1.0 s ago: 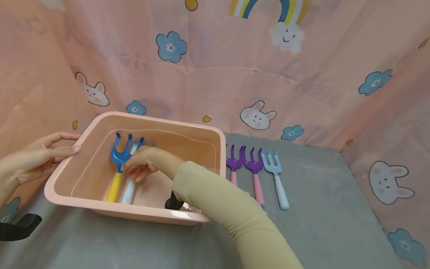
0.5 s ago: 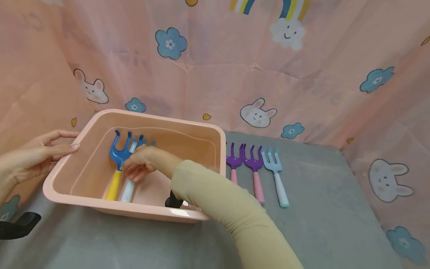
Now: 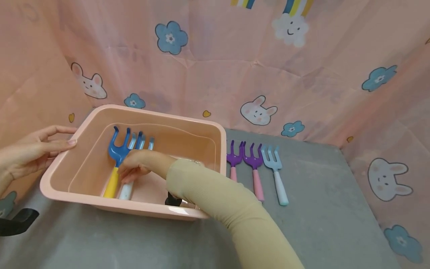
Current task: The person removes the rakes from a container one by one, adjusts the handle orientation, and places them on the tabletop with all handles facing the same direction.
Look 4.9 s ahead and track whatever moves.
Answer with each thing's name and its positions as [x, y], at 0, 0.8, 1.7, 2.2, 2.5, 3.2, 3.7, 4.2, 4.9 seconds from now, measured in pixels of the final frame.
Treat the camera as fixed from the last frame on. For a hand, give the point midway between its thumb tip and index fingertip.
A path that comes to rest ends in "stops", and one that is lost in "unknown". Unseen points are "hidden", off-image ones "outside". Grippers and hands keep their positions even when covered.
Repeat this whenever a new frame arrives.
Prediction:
dark blue rake with yellow handle: [117, 165] [115, 163] [110, 155] [117, 142] [128, 133] [154, 121] [170, 114] [185, 113] [211, 113]
right hand: [126, 175] [121, 171] [116, 161] [122, 147] [132, 136] [159, 124] [174, 118] [188, 116] [213, 116]

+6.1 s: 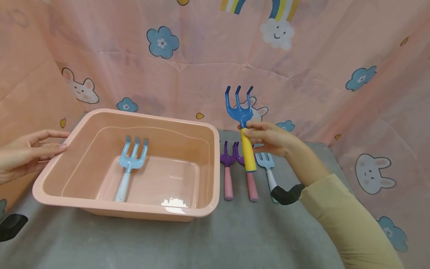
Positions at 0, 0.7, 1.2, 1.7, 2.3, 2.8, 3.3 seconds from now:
dark blue rake with yellow handle: [244, 129] [256, 137] [262, 142] [268, 146] [280, 154] [286, 159] [289, 164]
right hand: [246, 131] [258, 139] [263, 142] [270, 146] [282, 154] [287, 158] [292, 163]

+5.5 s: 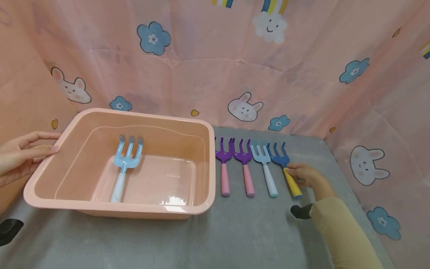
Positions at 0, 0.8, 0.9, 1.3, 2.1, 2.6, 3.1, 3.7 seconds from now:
right hand: [292, 168] [291, 168] [291, 169] [291, 169] [294, 155] [282, 131] [274, 119] [258, 108]

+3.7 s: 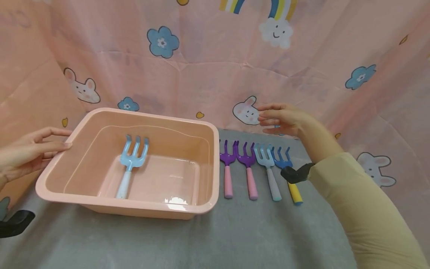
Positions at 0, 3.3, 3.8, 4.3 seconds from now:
right hand: [263, 112] [154, 128] [144, 136] [138, 153]

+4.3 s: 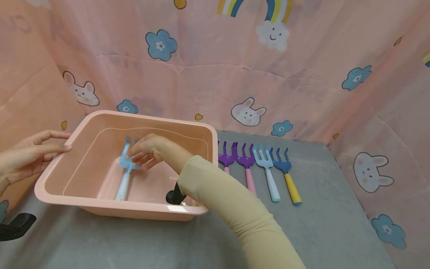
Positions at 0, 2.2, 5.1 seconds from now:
light blue three-pronged rake: [128, 171] [126, 170] [136, 133]
right hand: [137, 154] [132, 179] [139, 135]

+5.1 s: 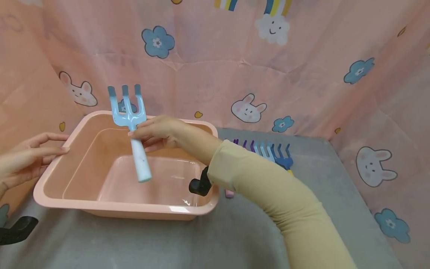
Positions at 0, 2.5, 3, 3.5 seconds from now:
light blue three-pronged rake: [134, 133] [188, 126] [202, 126] [212, 127]
right hand: [138, 135] [192, 127] [207, 127] [218, 127]

